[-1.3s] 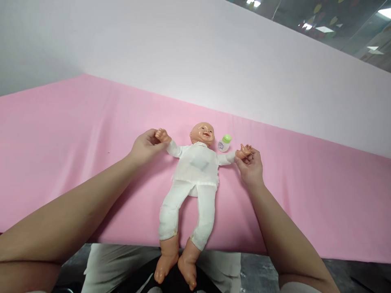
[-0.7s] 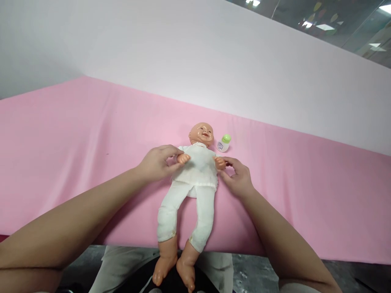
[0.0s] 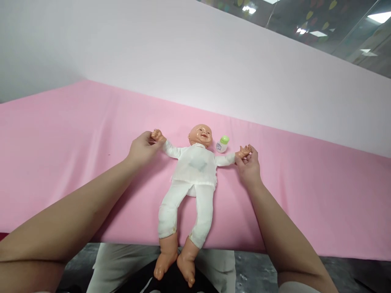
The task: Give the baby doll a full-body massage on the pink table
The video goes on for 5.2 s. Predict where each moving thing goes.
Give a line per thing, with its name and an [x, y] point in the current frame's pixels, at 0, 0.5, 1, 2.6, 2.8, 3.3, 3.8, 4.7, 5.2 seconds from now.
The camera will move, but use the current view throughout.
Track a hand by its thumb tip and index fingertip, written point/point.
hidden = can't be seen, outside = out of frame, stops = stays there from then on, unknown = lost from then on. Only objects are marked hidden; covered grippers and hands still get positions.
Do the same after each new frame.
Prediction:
baby doll in white outfit: [194, 180] [194, 180] [194, 179] [194, 180] [194, 180] [194, 179] [194, 179] [201, 180] [202, 179]
left hand: [165, 143]/[159, 142] [184, 167]/[186, 163] [161, 142]/[156, 142] [162, 141]/[157, 135] [179, 158]/[180, 153] [172, 146]/[170, 144] [158, 144]/[157, 139] [191, 211]/[206, 196] [190, 167]/[196, 160]
right hand: [235, 156]/[247, 145] [214, 174]/[208, 166] [235, 156]/[242, 152] [237, 155]/[248, 147] [219, 171]/[221, 153] [227, 163]/[236, 149] [235, 158]/[245, 150] [236, 153]/[245, 148] [214, 163]/[211, 154]

